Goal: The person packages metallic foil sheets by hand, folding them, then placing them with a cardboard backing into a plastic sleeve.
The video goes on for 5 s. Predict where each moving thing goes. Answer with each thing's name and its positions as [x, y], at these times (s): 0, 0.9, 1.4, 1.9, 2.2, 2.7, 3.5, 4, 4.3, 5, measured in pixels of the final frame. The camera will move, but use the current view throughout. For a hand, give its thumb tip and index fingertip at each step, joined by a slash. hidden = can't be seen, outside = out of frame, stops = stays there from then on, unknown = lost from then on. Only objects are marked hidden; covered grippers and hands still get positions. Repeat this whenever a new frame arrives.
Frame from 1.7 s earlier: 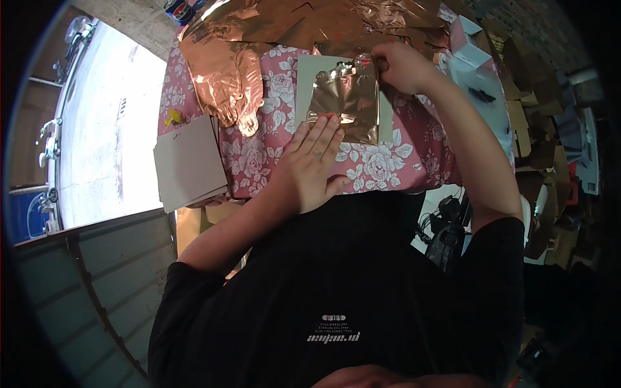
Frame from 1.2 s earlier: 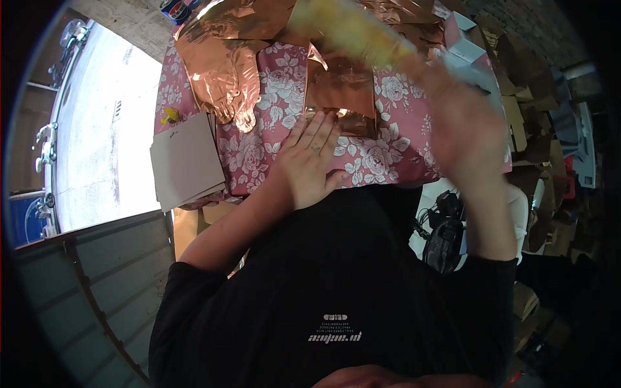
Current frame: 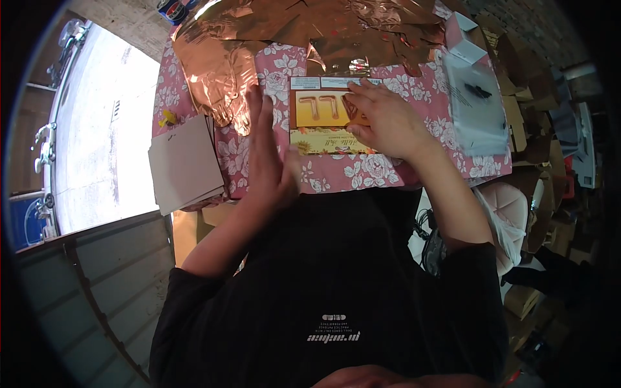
folded copper foil balloon: [340, 64] [338, 64] [336, 58] [338, 61] [333, 92] [348, 104] [347, 107] stops
printed FALL cardboard backing: [338, 115] [340, 115] [339, 115] [339, 117] [339, 117] [341, 129] [391, 140] [404, 141] stops
left hand: [312, 145]/[301, 105] [350, 141]/[347, 102] [350, 141]/[347, 101] unknown
right hand: [355, 126]/[352, 95] [346, 60]/[353, 44] [345, 47]/[347, 39] [355, 63]/[349, 56] [365, 108]/[354, 97] [361, 118]/[351, 105] [415, 162]/[419, 137] [359, 123]/[359, 99] [372, 106]/[367, 85] [379, 108]/[375, 93]

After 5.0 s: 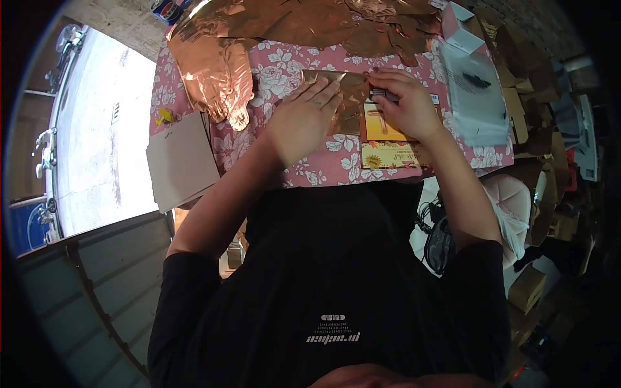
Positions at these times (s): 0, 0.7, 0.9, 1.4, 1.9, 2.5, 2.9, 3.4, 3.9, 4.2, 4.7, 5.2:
printed FALL cardboard backing: [400, 131] [400, 131] [400, 131] [400, 131] [400, 131] [400, 131] [400, 131] [400, 131] [403, 129] [411, 109] [464, 52] [393, 44]
small white ribbon coil: hidden hidden hidden hidden hidden hidden [355, 45] [338, 93] stops
left hand: [327, 116]/[337, 94] [336, 123]/[338, 100] [338, 130]/[339, 107] [339, 134]/[340, 105] [338, 135]/[339, 106] [339, 134]/[339, 106] [338, 135]/[340, 107] [339, 139]/[335, 115] [335, 134]/[333, 113] [332, 140]/[329, 118] [332, 136]/[330, 118] [327, 128]/[329, 120]
right hand: [375, 98]/[370, 83] [373, 96]/[363, 84] [372, 98]/[363, 85] [432, 40]/[441, 40] [441, 41]/[443, 44] [434, 38]/[439, 35] [364, 43]/[363, 40] [349, 102]/[346, 83] [424, 171]/[409, 145] [447, 134]/[438, 122] [498, 73]/[497, 69] [422, 64]/[416, 55]

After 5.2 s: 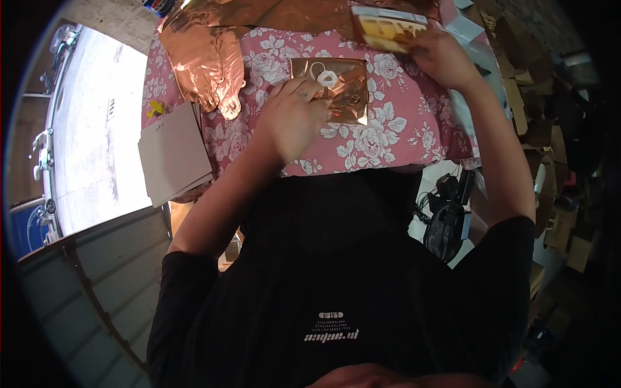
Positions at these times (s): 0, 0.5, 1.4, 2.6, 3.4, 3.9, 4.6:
folded copper foil balloon: [329, 90] [329, 90] hidden [312, 113] [325, 144] [325, 150] [325, 149]
printed FALL cardboard backing: [390, 29] [371, 48] [329, 92] [333, 162] [321, 136] [326, 139] [326, 139]
left hand: [321, 114]/[323, 106] [322, 116]/[327, 107] [322, 122]/[324, 88] [192, 97]/[209, 77] [306, 142]/[309, 130] [308, 145]/[315, 136] [305, 142]/[311, 132]
right hand: [420, 49]/[413, 40] [382, 9]/outside [336, 129]/[334, 103] [369, 109]/[360, 105] [362, 128]/[370, 104] [366, 122]/[366, 105] [366, 109]/[386, 77]

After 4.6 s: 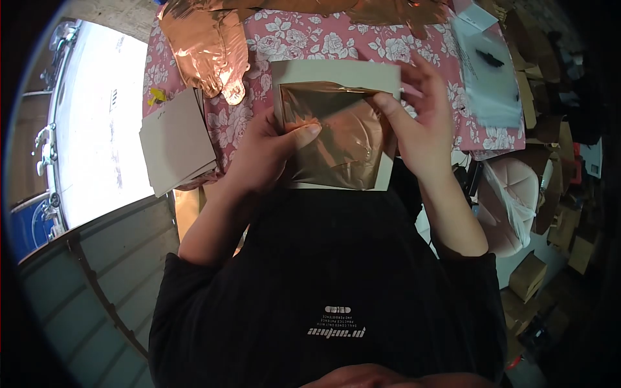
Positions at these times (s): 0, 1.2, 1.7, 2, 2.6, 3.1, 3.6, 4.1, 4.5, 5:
folded copper foil balloon: [335, 136] [358, 143] [372, 144] [371, 150] [423, 153] [472, 190] [474, 191] [444, 189] [436, 201] [421, 201]
printed FALL cardboard backing: [336, 125] [363, 132] [383, 133] [378, 141] [427, 149] [474, 189] [476, 190] [443, 187] [433, 197] [419, 198]
clear plastic sleeve: hidden hidden hidden hidden hidden [494, 92] [449, 97] [389, 115] [373, 121] [373, 124]
left hand: [315, 128]/[320, 118] [331, 98]/[323, 87] [343, 111]/[323, 82] [346, 103]/[351, 84] [403, 152]/[401, 144] [464, 104]/[468, 81] [429, 111]/[438, 84] [385, 146]/[398, 126] [383, 139]/[388, 124] [386, 147]/[387, 134]
right hand: [380, 95]/[400, 62] [390, 143]/[393, 125] [404, 147]/[408, 126] [401, 150]/[406, 136] [438, 171]/[447, 149] [479, 210]/[484, 197] [481, 210]/[486, 199] [458, 203]/[460, 187] [450, 214]/[450, 193] [437, 212]/[435, 197]

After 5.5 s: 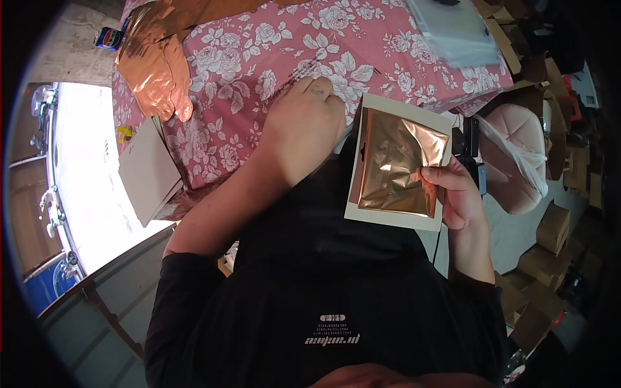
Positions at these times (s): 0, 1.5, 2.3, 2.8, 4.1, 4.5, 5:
folded copper foil balloon: [402, 163] [389, 140] [379, 137] [369, 134] [372, 136] [366, 131] [359, 128]
printed FALL cardboard backing: [399, 162] [390, 138] [379, 137] [372, 132] [373, 134] [368, 130] [361, 128]
clear plastic sleeve: [315, 92] [303, 98] [293, 103] [287, 102] [284, 97] [279, 97] [263, 99]
left hand: [335, 112]/[332, 109] [328, 130]/[343, 108] [318, 136]/[333, 107] [309, 133]/[320, 107] [308, 133]/[318, 111] [307, 128]/[318, 106] [302, 118]/[311, 95]
right hand: [426, 168]/[422, 155] [416, 145]/[416, 133] [405, 143]/[407, 132] [396, 143]/[398, 122] [397, 152]/[401, 127] [388, 147]/[393, 122] [377, 141]/[379, 119]

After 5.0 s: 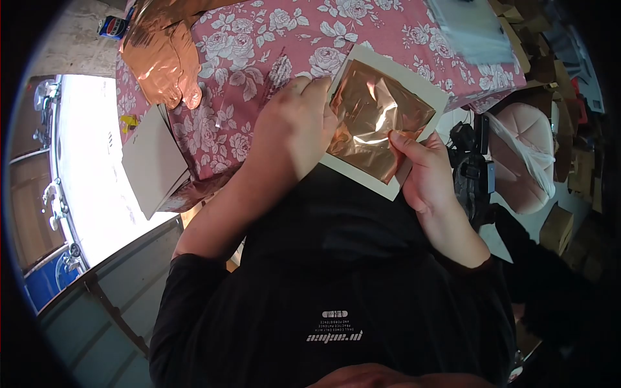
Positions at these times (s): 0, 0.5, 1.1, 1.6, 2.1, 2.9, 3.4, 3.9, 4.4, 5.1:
folded copper foil balloon: [377, 119] [376, 115] [377, 109] [359, 80] [351, 78] [338, 81] [326, 72] [327, 85] [335, 85] [330, 88]
printed FALL cardboard backing: [379, 119] [378, 115] [381, 107] [358, 75] [351, 75] [334, 80] [321, 66] [323, 78] [330, 79] [342, 91]
clear plastic sleeve: [279, 85] [282, 75] [280, 78] [232, 44] [226, 17] [238, 26] [215, 31] [222, 35] [237, 39] [265, 50]
left hand: [320, 107]/[331, 83] [318, 100]/[326, 79] [330, 122]/[340, 99] [270, 91]/[296, 63] [286, 95]/[301, 74] [280, 103]/[286, 88] [264, 94]/[272, 77] [272, 102]/[282, 88] [277, 108]/[284, 98] [307, 117]/[312, 88]
right hand: [396, 134]/[398, 112] [395, 131]/[397, 107] [393, 125]/[396, 105] [389, 109]/[393, 86] [385, 108]/[385, 83] [367, 119]/[383, 91] [353, 142]/[380, 112] [385, 106]/[401, 88] [401, 89]/[391, 91] [401, 86]/[388, 89]

